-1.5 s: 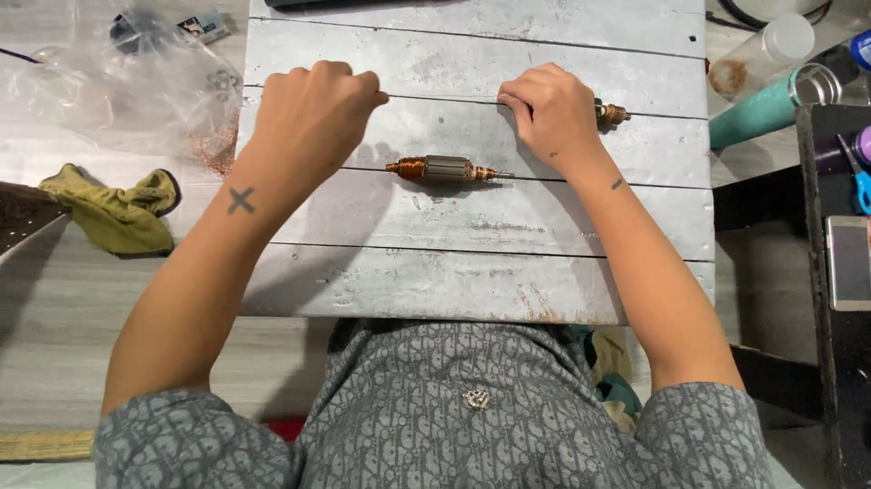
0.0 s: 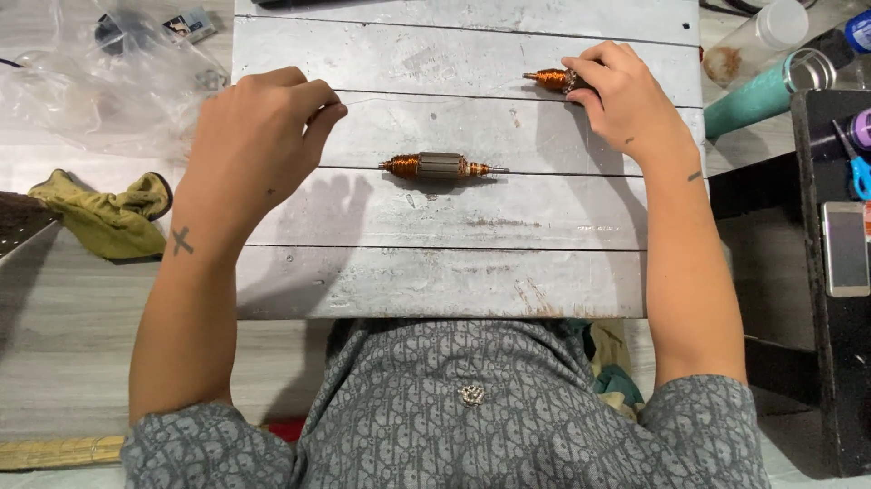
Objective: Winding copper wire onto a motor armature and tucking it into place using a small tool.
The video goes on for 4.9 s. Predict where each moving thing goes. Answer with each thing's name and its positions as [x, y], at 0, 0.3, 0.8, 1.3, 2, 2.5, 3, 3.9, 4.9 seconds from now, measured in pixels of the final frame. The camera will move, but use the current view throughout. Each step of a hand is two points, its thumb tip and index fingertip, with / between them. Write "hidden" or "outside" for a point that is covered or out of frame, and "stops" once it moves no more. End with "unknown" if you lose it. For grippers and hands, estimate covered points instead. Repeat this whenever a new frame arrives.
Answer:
large motor armature with copper windings: [441, 166] [441, 166] [441, 166] [441, 166] [456, 113] [474, 121] [480, 123] [471, 119] [470, 135]
smaller motor armature with copper windings: [572, 82] [594, 54] [622, 41] stops
left hand: [333, 106]/[325, 121] [396, 123]/[363, 140] [450, 158]/[412, 174] [444, 137]/[428, 132] [470, 131]/[451, 123] [483, 134]/[499, 132] [474, 123]/[508, 116] [474, 138]/[487, 134] [461, 164]/[490, 107]
right hand: [575, 90]/[565, 62] [597, 65]/[591, 32] [515, 108]/[509, 65] [508, 115]/[491, 124] [507, 117]/[491, 137] [501, 121]/[495, 145] [490, 130]/[509, 165] [489, 146]/[483, 162] [475, 149]/[499, 180]

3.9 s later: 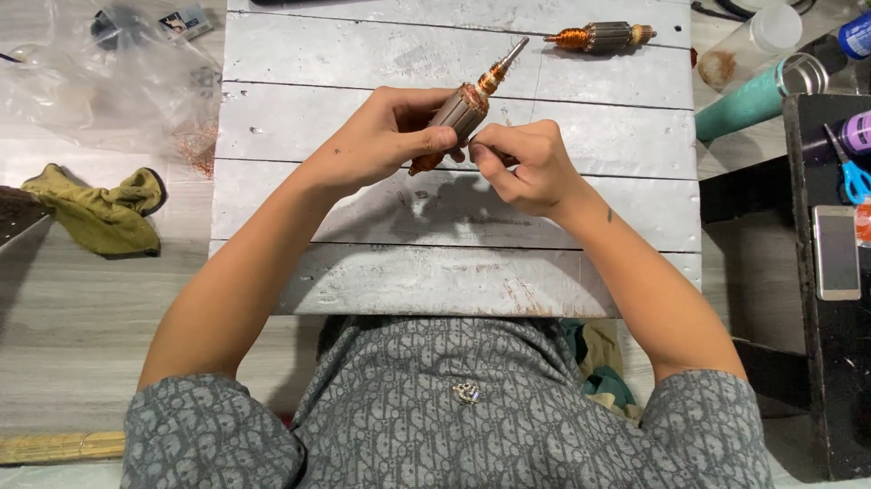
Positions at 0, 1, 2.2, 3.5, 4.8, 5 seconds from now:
large motor armature with copper windings: [459, 117] [459, 133] [448, 183] [459, 122] [462, 160] [460, 165]
left hand: [461, 135]/[475, 132] [449, 161]/[479, 105] [439, 196]/[444, 178] [464, 135]/[479, 133] [451, 156]/[462, 145] [450, 166]/[456, 151]
right hand: [478, 145]/[473, 160] [465, 147]/[489, 178] [463, 131]/[452, 139] [456, 143]/[495, 172] [451, 185]/[460, 165] [454, 192]/[459, 168]

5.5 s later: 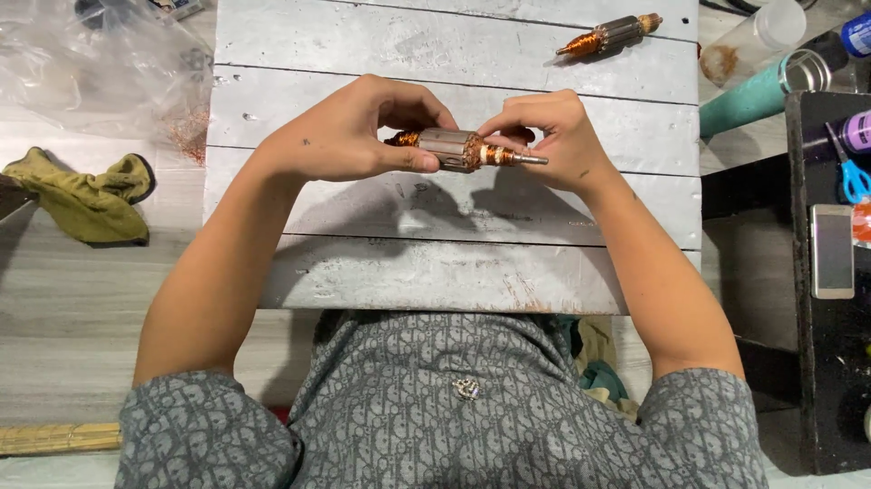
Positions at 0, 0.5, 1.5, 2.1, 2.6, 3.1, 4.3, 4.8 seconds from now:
large motor armature with copper windings: [449, 149] [465, 159] [457, 66] [472, 141] [475, 155] [448, 104] [441, 72] [456, 64]
left hand: [444, 169]/[455, 146] [453, 170]/[448, 140] [453, 76]/[469, 70] [465, 153]/[483, 136] [466, 163]/[458, 165] [433, 120]/[427, 130] [442, 91]/[437, 67] [458, 76]/[467, 59]
right hand: [482, 140]/[481, 140] [468, 121]/[471, 132] [476, 103]/[466, 101] [493, 100]/[490, 108] [475, 136]/[490, 142] [465, 132]/[450, 112] [468, 102]/[452, 96] [469, 100]/[466, 88]

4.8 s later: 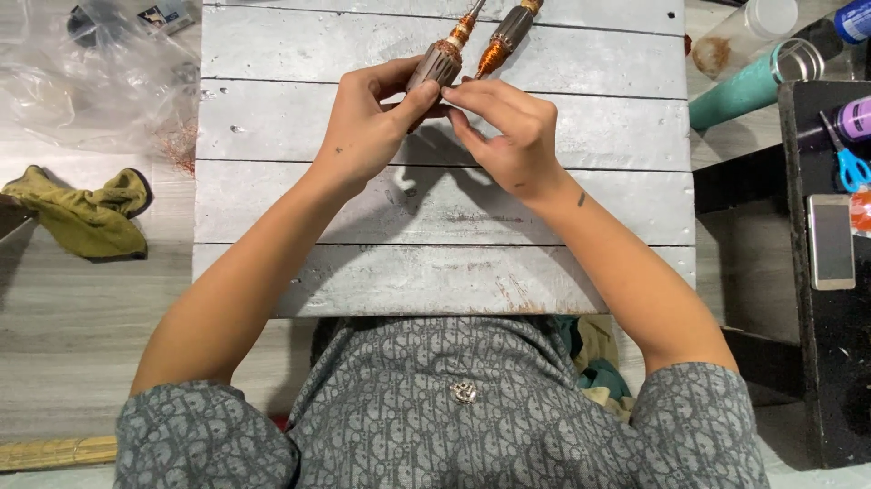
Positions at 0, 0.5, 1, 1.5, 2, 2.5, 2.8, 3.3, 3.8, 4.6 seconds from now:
large motor armature with copper windings: [435, 71] [436, 84] [429, 90] [413, 78] [358, 25] outside outside outside outside outside
smaller motor armature with copper windings: [512, 29] [512, 29] [512, 29] [475, 44] [527, 53] [553, 87] [580, 70] [584, 68] [597, 74] [597, 74]
left hand: [438, 83]/[447, 64] [447, 99]/[443, 84] [442, 103]/[435, 108] [428, 94]/[431, 85] [364, 37]/[378, 21] outside outside outside outside outside
right hand: [452, 105]/[447, 93] [453, 107]/[453, 106] [448, 113]/[448, 111] [520, 46]/[464, 17] [529, 72]/[510, 42] [556, 100]/[538, 80] [581, 88]/[569, 66] [582, 90]/[577, 63] outside [204, 8]/[246, 23]

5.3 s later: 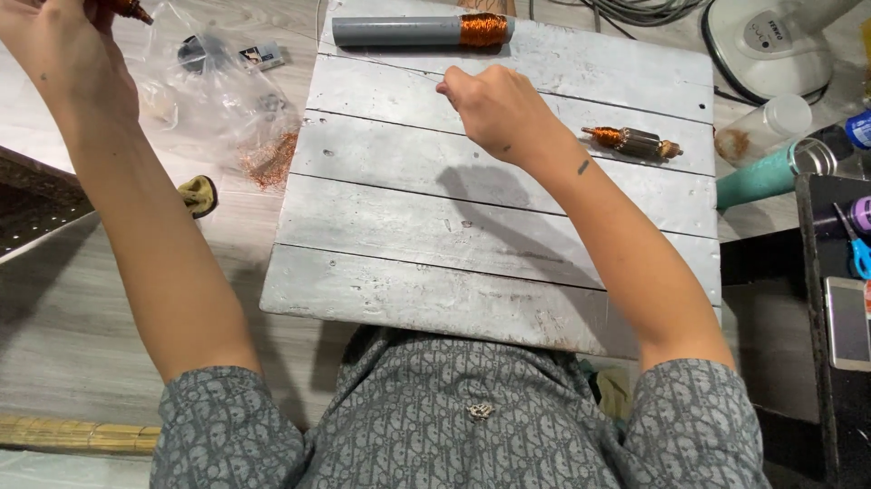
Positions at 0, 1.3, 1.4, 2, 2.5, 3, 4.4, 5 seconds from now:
large motor armature with copper windings: [128, 7] outside outside [537, 98] [533, 104] [499, 118] [510, 125] [492, 105]
left hand: outside outside [425, 6]/outside [539, 115]/[558, 78] [541, 126]/[537, 79] [504, 141]/[510, 99] [512, 154]/[514, 106] [495, 131]/[492, 85]
right hand: [462, 94]/[476, 107] [422, 96]/outside [448, 81]/[466, 18] [586, 71]/[566, 78] [507, 113]/[500, 117] [578, 102]/[561, 113] [498, 213]/[497, 217] [496, 183]/[490, 191]

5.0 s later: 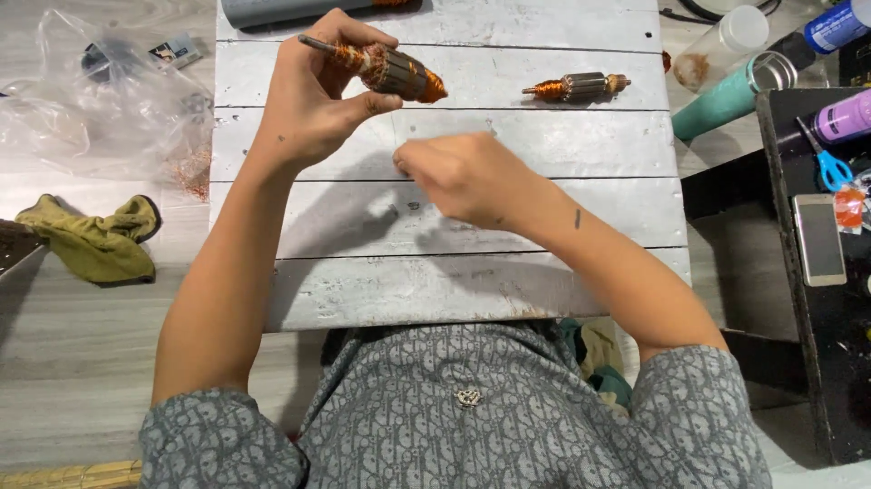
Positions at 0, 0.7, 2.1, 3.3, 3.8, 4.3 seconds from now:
large motor armature with copper windings: [395, 73] [397, 91] [409, 67] hidden hidden hidden
smaller motor armature with copper windings: [585, 87] [585, 87] [585, 87] [554, 98] [609, 85] [615, 86]
left hand: [406, 103]/[389, 50] [407, 117]/[396, 69] [418, 87]/[401, 45] unknown
right hand: [423, 160]/[418, 169] [450, 90]/[439, 102] [437, 138]/[424, 148] [567, 108]/[542, 93] [626, 92]/[605, 75] [276, 56]/outside

